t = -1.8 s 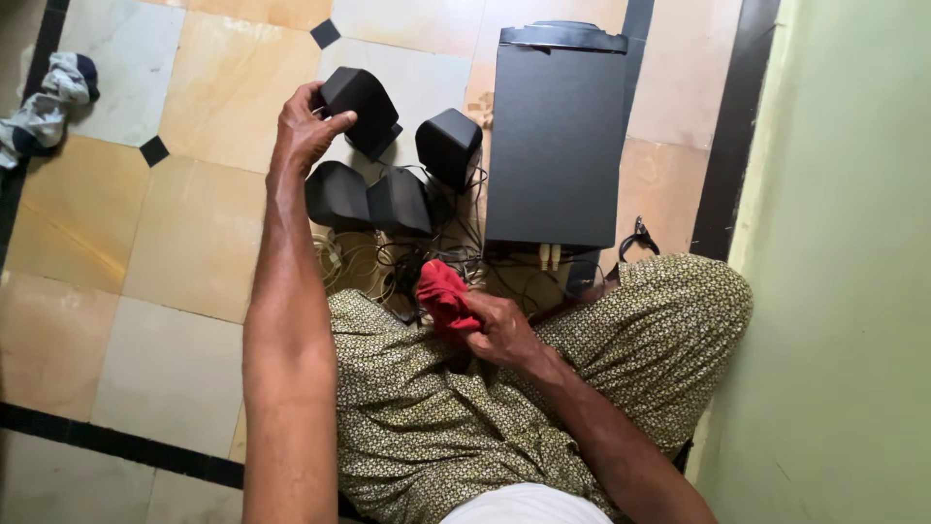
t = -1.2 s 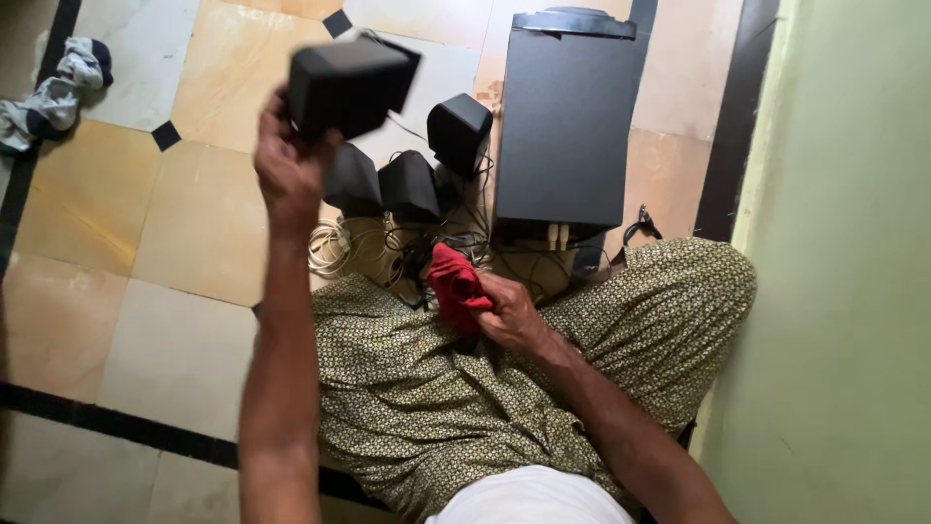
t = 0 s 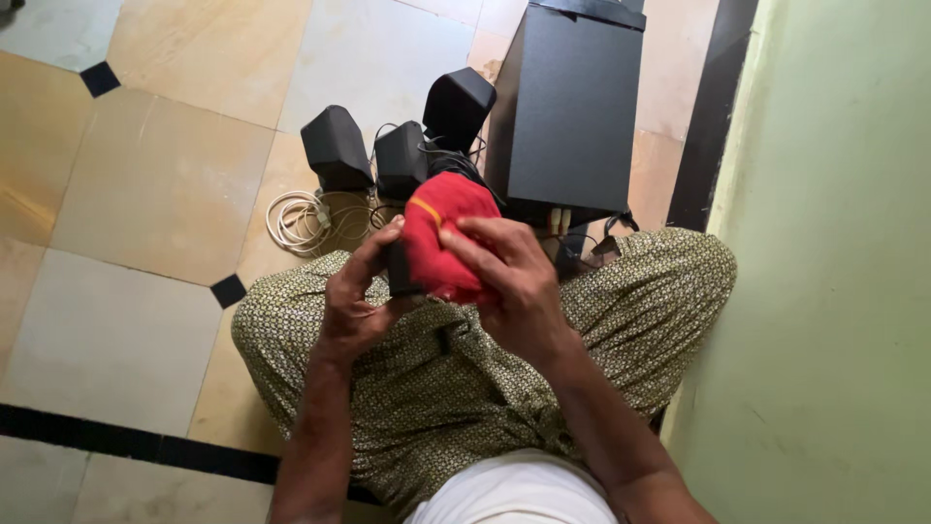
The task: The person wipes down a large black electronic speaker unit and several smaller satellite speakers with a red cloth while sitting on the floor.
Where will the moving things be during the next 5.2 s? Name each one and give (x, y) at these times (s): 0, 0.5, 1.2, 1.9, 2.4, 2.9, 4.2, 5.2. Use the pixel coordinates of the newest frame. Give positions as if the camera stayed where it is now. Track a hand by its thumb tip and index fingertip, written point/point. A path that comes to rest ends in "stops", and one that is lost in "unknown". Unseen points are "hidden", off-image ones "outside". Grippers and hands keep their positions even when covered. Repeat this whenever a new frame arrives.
small black satellite speaker: (407, 259) (440, 249) (430, 262) (417, 276) (451, 229) (461, 253) (490, 208) (500, 170)
red cloth: (448, 236) (508, 225) (470, 215) (418, 280) (498, 163) (537, 184) (456, 252) (458, 233)
left hand: (427, 297)/(398, 229) (429, 304)/(402, 236) (428, 304)/(402, 238) (428, 306)/(398, 237) (355, 229)/(369, 218) (396, 247)/(423, 234) (428, 235)/(430, 217) (438, 197)/(431, 180)
right hand: (471, 257)/(460, 228) (525, 262)/(515, 243) (484, 251)/(466, 218) (438, 343)/(399, 261) (483, 235)/(484, 164) (556, 204)/(554, 165) (456, 276)/(449, 237) (454, 248)/(462, 208)

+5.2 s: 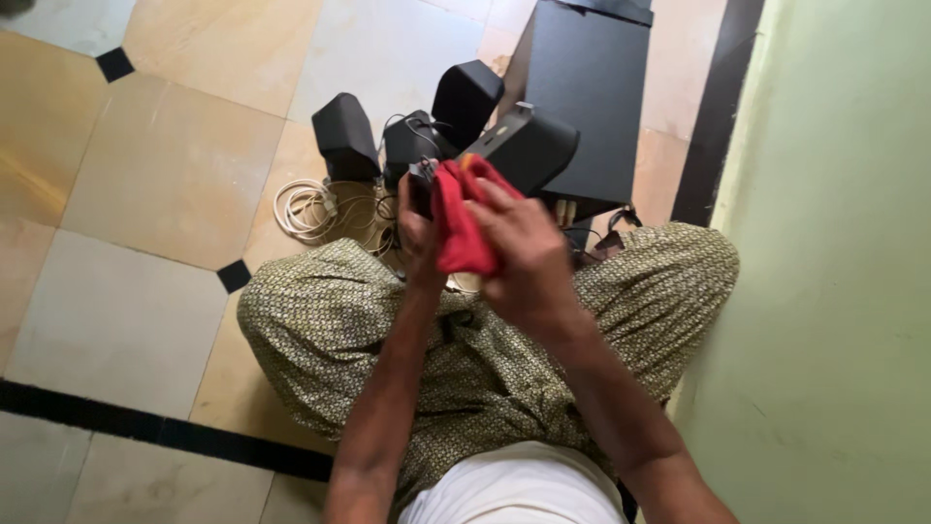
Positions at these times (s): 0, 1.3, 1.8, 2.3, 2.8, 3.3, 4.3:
small black satellite speaker: (509, 157) (496, 268) (455, 185) (437, 158) (472, 173) (471, 254) (492, 167)
red cloth: (468, 215) (517, 199) (508, 237) (482, 265) (446, 329) (502, 199) (412, 241)
left hand: (448, 182)/(440, 166) (407, 233)/(456, 192) (370, 196)/(418, 171) (363, 192)/(410, 170) (387, 197)/(433, 176) (397, 207)/(448, 196) (386, 210)/(441, 182)
right hand: (463, 230)/(473, 190) (547, 204)/(510, 203) (511, 221)/(516, 199) (485, 263)/(486, 244) (441, 350)/(434, 307) (514, 209)/(507, 192) (438, 258)/(420, 206)

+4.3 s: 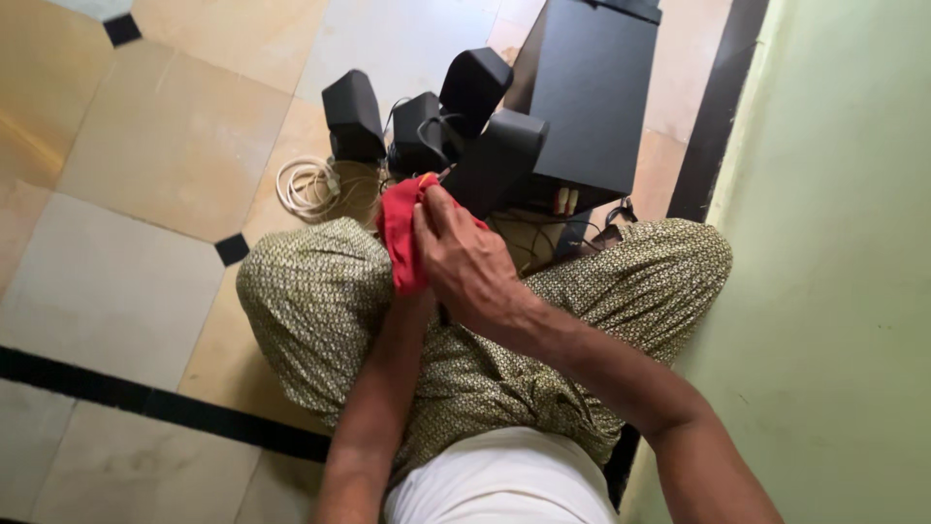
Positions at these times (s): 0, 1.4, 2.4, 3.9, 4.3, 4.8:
small black satellite speaker: (490, 164) (424, 183) (450, 206) (462, 215) (447, 195) (459, 154)
red cloth: (412, 229) (452, 262) (491, 273) (594, 221) (507, 184) (462, 256)
left hand: (384, 201)/(439, 176) (363, 181)/(410, 159) (397, 178)/(458, 177) (410, 177)/(472, 175) (382, 179)/(444, 159) (387, 174)/(450, 152)
right hand: (436, 247)/(421, 193) (465, 263)/(458, 231) (511, 263)/(485, 254) (565, 248)/(598, 179) (494, 215)/(481, 176) (453, 267)/(459, 242)

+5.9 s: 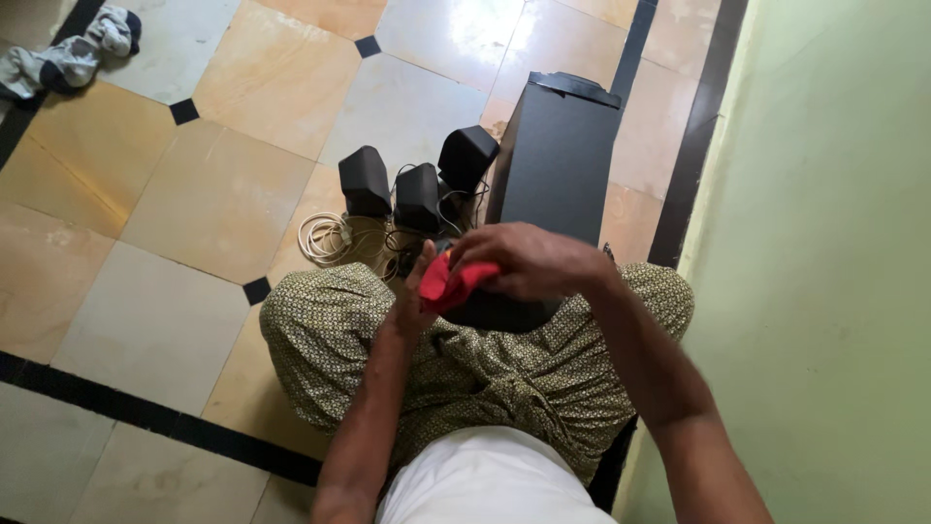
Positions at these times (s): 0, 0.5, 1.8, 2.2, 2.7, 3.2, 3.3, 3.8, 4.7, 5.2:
small black satellite speaker: (492, 303) (473, 253) (469, 253) (466, 265) (477, 291) (463, 267) (464, 247) (449, 227) (458, 257) (473, 288)
red cloth: (454, 282) (520, 260) (580, 220) (496, 243) (555, 219) (500, 245) (509, 271) (525, 287) (504, 290) (515, 256)
left hand: (421, 243)/(464, 250) (404, 228)/(448, 231) (409, 227)/(463, 225) (412, 231)/(462, 232) (428, 247)/(460, 235) (421, 248)/(442, 243) (415, 245)/(427, 243) (413, 238)/(427, 230) (421, 253)/(451, 230) (438, 245)/(465, 246)
right hand: (478, 281)/(457, 267) (515, 263)/(521, 248) (554, 242)/(561, 222) (483, 266)/(479, 261) (543, 257)/(538, 249) (500, 277)/(489, 272) (492, 280)/(486, 280) (523, 297)/(520, 283) (503, 284)/(495, 276) (506, 304)/(499, 259)

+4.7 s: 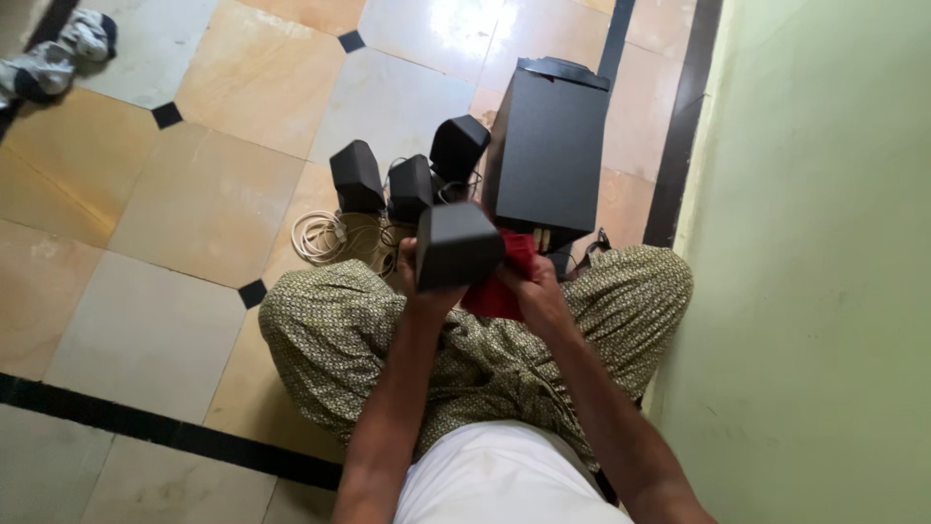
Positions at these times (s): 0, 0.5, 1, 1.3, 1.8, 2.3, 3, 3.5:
small black satellite speaker: (457, 246) (473, 276) (462, 222) (429, 209) (417, 210) (414, 237) (388, 216) (425, 222)
red cloth: (503, 277) (513, 240) (499, 186) (466, 257) (466, 263) (457, 241) (511, 204) (529, 240)
left hand: (420, 243)/(448, 219) (436, 236)/(462, 236) (476, 266)/(430, 204) (426, 242)/(412, 209) (412, 249)/(404, 218) (401, 261)/(417, 236) (393, 242)/(378, 213) (457, 249)/(393, 225)
right hand: (502, 271)/(494, 263) (507, 287)/(497, 246) (500, 208)/(495, 202) (472, 268)/(471, 252) (468, 284)/(468, 272) (475, 267)/(463, 235) (534, 214)/(514, 202) (543, 246)/(539, 229)

